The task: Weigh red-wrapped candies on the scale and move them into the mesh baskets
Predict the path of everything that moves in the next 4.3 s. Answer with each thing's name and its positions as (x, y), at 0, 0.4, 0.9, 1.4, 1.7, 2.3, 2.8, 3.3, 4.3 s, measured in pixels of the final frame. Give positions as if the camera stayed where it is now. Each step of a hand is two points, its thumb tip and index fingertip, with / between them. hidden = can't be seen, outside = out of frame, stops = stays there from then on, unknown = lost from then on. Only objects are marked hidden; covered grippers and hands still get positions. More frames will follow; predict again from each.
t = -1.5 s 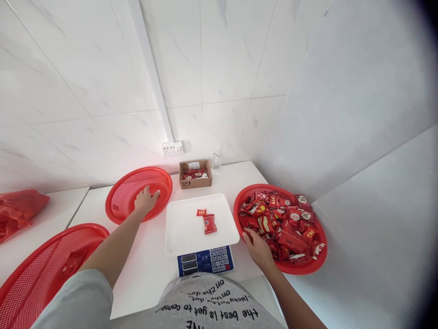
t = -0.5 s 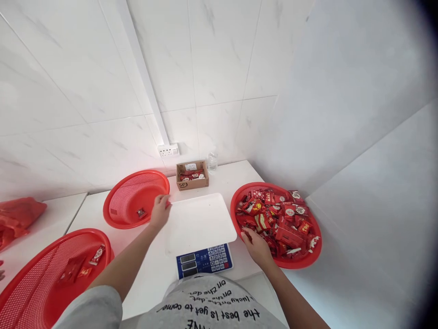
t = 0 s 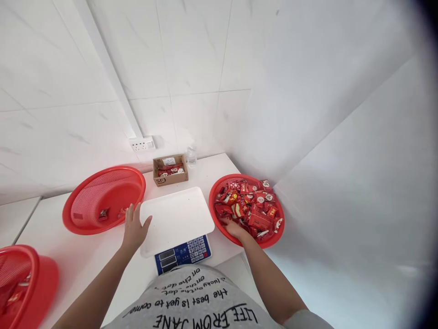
left hand: (149, 215)/(140, 204) (159, 214)/(151, 201) (163, 217)/(157, 203) (159, 220)/(154, 207) (160, 219)/(156, 206) (166, 227)/(166, 215) (169, 230)/(170, 218) (168, 232)/(169, 222) (169, 237)/(171, 222)

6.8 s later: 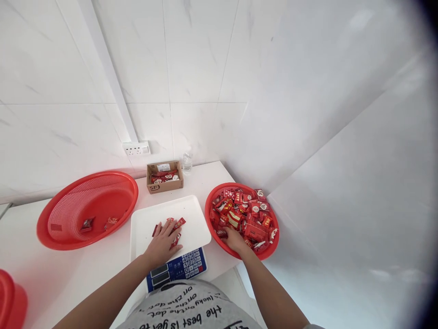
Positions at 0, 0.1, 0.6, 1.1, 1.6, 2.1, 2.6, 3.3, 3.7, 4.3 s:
large red snack packet with yellow-striped back: (234, 218) (234, 218) (234, 218) (234, 218) (230, 222) (196, 229) (176, 249) (183, 235) (179, 233) (182, 233)
red candy packet with white logo: (174, 241) (173, 243) (173, 243) (173, 243) (171, 244) (171, 240) (168, 243) (164, 246) (168, 248) (168, 245)
left hand: (180, 245)/(182, 229) (179, 246)/(182, 230) (176, 251)/(179, 234) (170, 252)/(172, 233) (167, 245)/(167, 230) (172, 238)/(177, 236) (179, 253)/(172, 229) (167, 239)/(166, 233) (164, 252)/(166, 235) (163, 249)/(166, 234)
right hand: (222, 239)/(219, 228) (221, 239)/(219, 228) (223, 236)/(219, 230) (224, 231)/(222, 229) (234, 222)/(234, 218) (204, 234)/(198, 226) (184, 248)/(182, 242) (187, 232)/(187, 225) (183, 250)/(177, 234) (200, 232)/(197, 220)

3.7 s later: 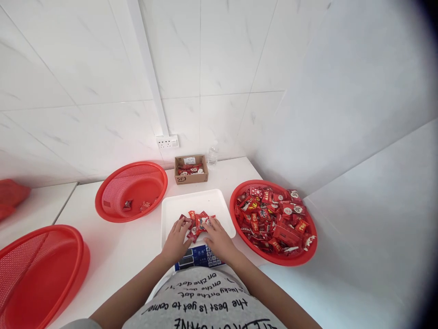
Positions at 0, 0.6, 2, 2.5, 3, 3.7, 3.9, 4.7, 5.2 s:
left hand: (190, 237)/(192, 222) (189, 235)/(192, 222) (191, 236)/(194, 225) (192, 236)/(196, 224) (193, 236)/(196, 225) (191, 233)/(194, 222) (190, 234)/(194, 223) (192, 230)/(195, 220) (192, 229)/(195, 219)
right hand: (207, 239)/(202, 223) (225, 224)/(222, 213) unknown

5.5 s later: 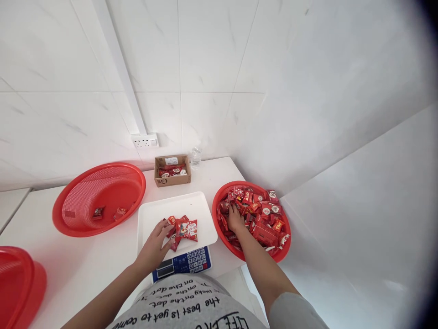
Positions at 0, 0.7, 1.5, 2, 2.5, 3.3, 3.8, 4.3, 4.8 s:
large red snack packet with yellow-striped back: (188, 229) (188, 229) (191, 241) (178, 239) (178, 231) (170, 227) (178, 228) (180, 225) (181, 233)
bunch of small red candies: (183, 221) (183, 221) (183, 221) (183, 221) (183, 221) (188, 216) (189, 217) (181, 212) (176, 216)
left hand: (171, 238)/(174, 227) (173, 244)/(176, 231) (182, 254)/(187, 242) (164, 231)/(167, 219) (180, 235)/(180, 225) (190, 222)/(188, 210) (176, 228)/(170, 213) (181, 229)/(177, 210) (155, 219)/(147, 205)

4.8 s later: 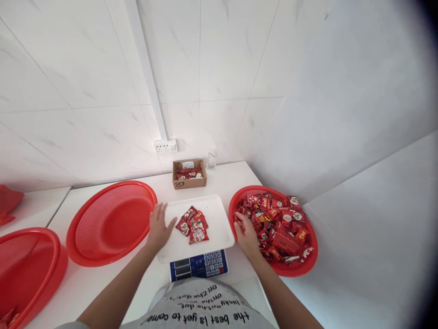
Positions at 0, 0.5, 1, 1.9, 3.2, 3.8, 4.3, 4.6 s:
large red snack packet with yellow-striped back: (198, 233) (198, 233) (194, 226) (138, 217) (115, 227) stops
bunch of small red candies: (194, 217) (194, 217) (187, 216) (144, 204) (135, 213) stops
red candy packet with white lettering: hidden hidden hidden hidden hidden (250, 223) (240, 217) (196, 228)
left hand: (174, 217)/(168, 204) (140, 245)/(142, 234) (146, 259)/(148, 243) (155, 257)/(157, 240) (195, 242)/(197, 233) (188, 244)/(190, 235) (190, 244)/(193, 236) (196, 247)/(196, 227)
right hand: (235, 222)/(234, 213) (240, 227)/(240, 219) (178, 229)/(183, 216) (139, 194)/(142, 197) (249, 235)/(245, 226) (247, 225)/(248, 219) (246, 213)/(244, 213) (219, 218)/(217, 210)

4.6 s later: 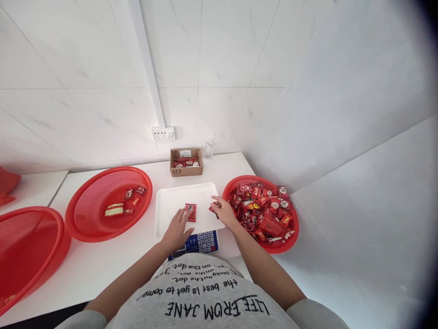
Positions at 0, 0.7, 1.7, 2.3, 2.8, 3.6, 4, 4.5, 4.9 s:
red candy packet with white lettering: (191, 212) (182, 210) stops
red packet with yellow lettering: hidden hidden (236, 201) (198, 210) (200, 214) (246, 213) hidden hidden hidden
right hand: (212, 204)/(210, 196) (229, 199)/(228, 195) (239, 201)/(238, 198) (201, 221)/(192, 216) (202, 225)/(196, 211) (244, 209)/(242, 206) (245, 194)/(244, 185) (239, 197)/(237, 196) (241, 199)/(240, 199)

